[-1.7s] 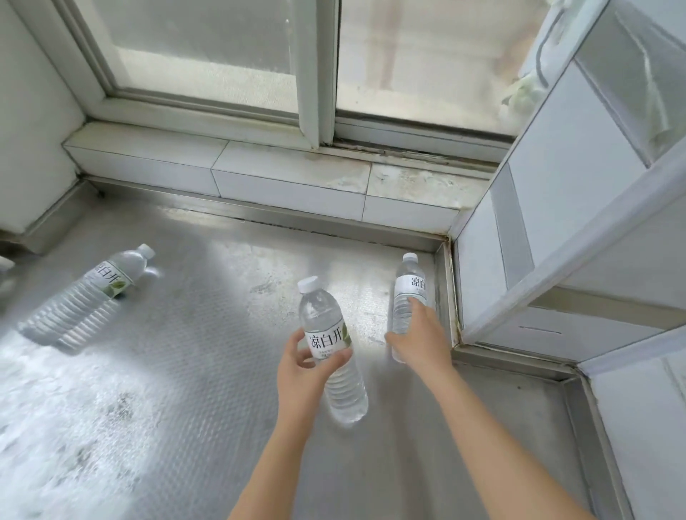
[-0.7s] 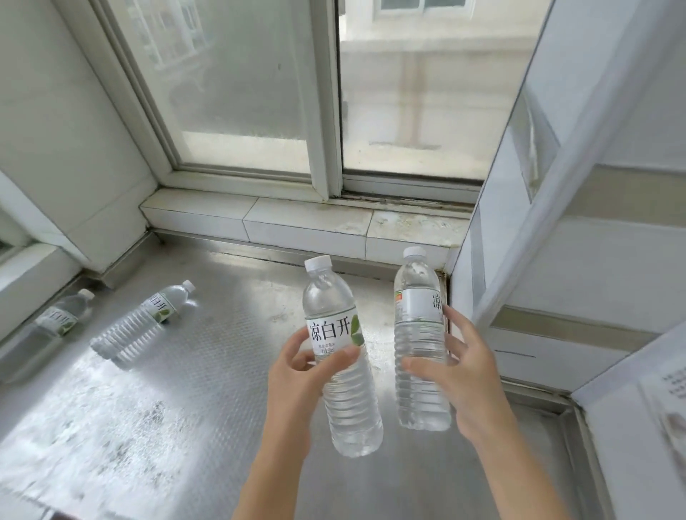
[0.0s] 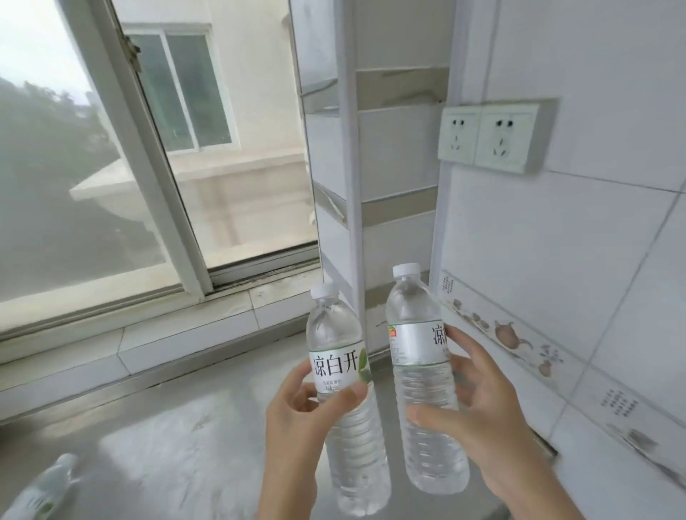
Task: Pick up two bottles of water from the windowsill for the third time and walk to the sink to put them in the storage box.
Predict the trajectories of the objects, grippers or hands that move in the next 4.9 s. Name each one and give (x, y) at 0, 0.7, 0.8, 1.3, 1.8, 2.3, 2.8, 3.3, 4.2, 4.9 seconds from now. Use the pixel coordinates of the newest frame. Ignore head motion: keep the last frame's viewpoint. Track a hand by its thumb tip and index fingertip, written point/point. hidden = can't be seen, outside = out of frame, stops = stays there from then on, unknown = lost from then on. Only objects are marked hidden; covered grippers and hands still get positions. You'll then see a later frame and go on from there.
clear water bottle with white cap: (346, 399) outside outside hidden hidden hidden hidden hidden hidden hidden
clear water bottle with white cap: (424, 380) outside hidden hidden hidden hidden hidden hidden hidden hidden
left hand: (365, 397)/(339, 356) outside unknown

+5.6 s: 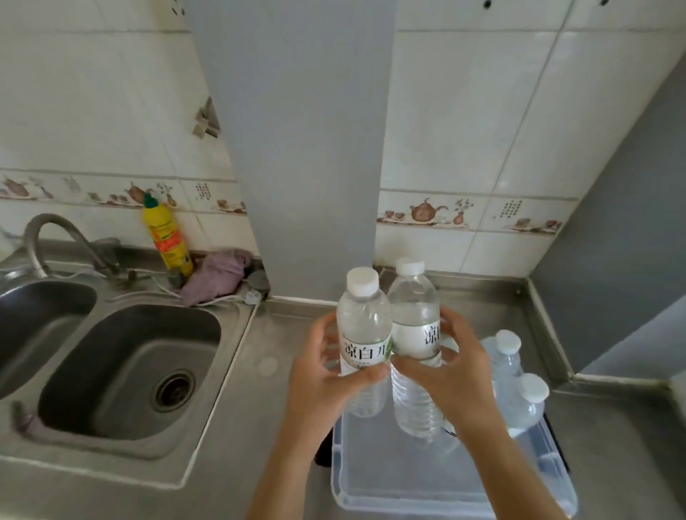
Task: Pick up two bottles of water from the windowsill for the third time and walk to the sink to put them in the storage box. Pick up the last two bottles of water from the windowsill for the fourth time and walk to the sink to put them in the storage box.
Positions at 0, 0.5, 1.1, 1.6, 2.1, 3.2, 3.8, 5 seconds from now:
clear water bottle with white cap: (364, 345) (367, 345) (367, 348) (399, 417) outside hidden hidden hidden
clear water bottle with white cap: (415, 348) (407, 347) (403, 350) (445, 418) outside hidden hidden hidden
left hand: (386, 378)/(354, 320) (389, 374)/(364, 331) (396, 357)/(381, 325) (460, 374)/(458, 340) outside unknown
right hand: (390, 365)/(427, 310) (394, 358)/(415, 330) (400, 356)/(410, 322) (501, 406)/(504, 372) outside unknown

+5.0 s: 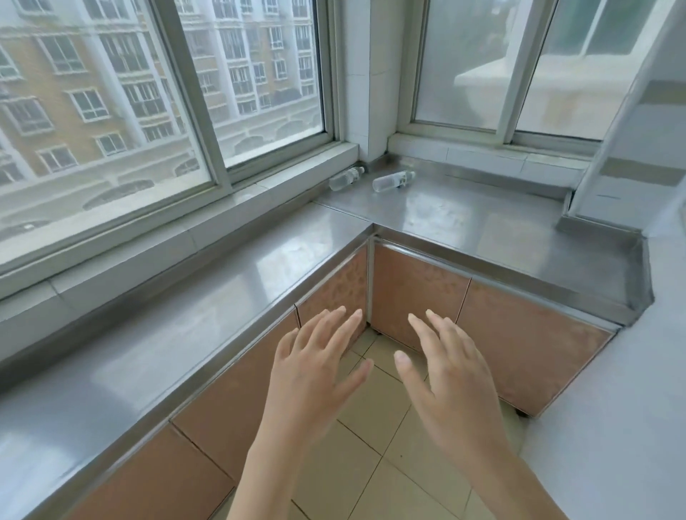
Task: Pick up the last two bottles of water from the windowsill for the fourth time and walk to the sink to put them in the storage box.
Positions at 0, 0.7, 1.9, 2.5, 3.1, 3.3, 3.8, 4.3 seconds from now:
clear water bottle with white cap: (345, 178) (345, 178) (345, 178) (355, 180) (350, 178) (340, 170) (306, 165) (244, 191)
clear water bottle with white cap: (392, 181) (392, 181) (392, 181) (378, 181) (378, 185) (371, 177) (337, 161) (265, 177)
left hand: (370, 360)/(361, 307) (373, 193)/(366, 179) (355, 173)/(351, 166) (357, 180)/(347, 176) (357, 176)/(347, 176) (349, 166)/(338, 168) (318, 161)/(302, 160) (261, 182)/(225, 178)
right hand: (403, 354)/(411, 316) (397, 184)/(399, 179) (378, 175)/(384, 173) (374, 183)/(374, 175) (373, 180)/(379, 176) (367, 174)/(372, 168) (334, 162)/(336, 149) (268, 187)/(255, 167)

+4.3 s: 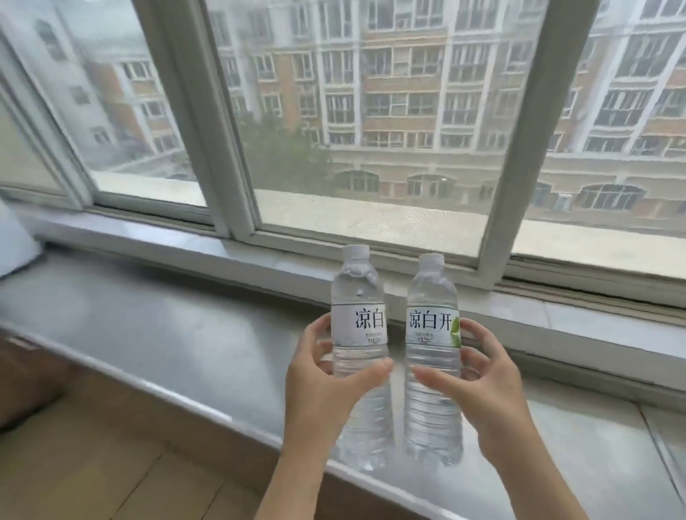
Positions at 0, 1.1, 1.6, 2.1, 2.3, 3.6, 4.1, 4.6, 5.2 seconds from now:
clear water bottle with white cap: (361, 356) outside hidden hidden hidden hidden hidden hidden hidden
clear water bottle with white cap: (433, 359) outside hidden hidden hidden hidden hidden hidden hidden
left hand: (395, 371)/(344, 317) outside unknown
right hand: (413, 383)/(448, 325) outside unknown

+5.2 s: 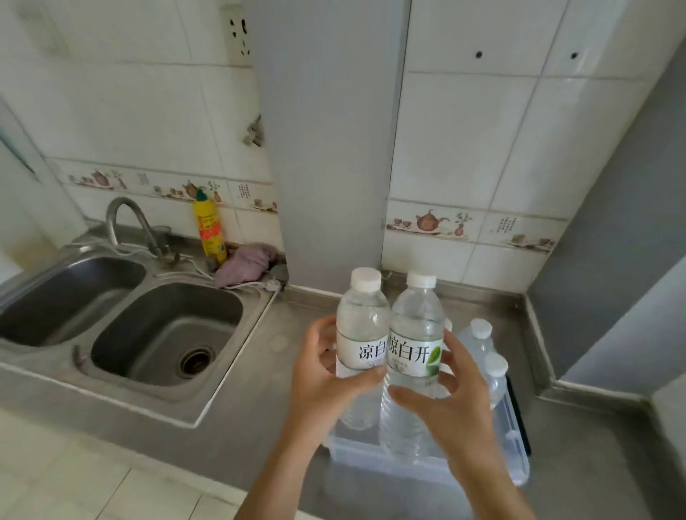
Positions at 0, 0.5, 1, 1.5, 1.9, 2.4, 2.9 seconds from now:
clear water bottle with white cap: (361, 352) (353, 344) (357, 361) (358, 370) (357, 379) stops
clear water bottle with white cap: (412, 366) (392, 353) (392, 375) (394, 379) (393, 385) stops
left hand: (386, 380)/(347, 323) (366, 369)/(342, 329) (382, 386)/(348, 351) (376, 387)/(356, 339) (368, 376)/(363, 337) (349, 450)/(367, 383) (333, 430)/(327, 417)
right hand: (387, 394)/(432, 328) (371, 368)/(403, 329) (376, 381)/(399, 342) (379, 381)/(403, 345) (385, 396)/(394, 349) (415, 390)/(418, 353) (421, 406)/(414, 355)

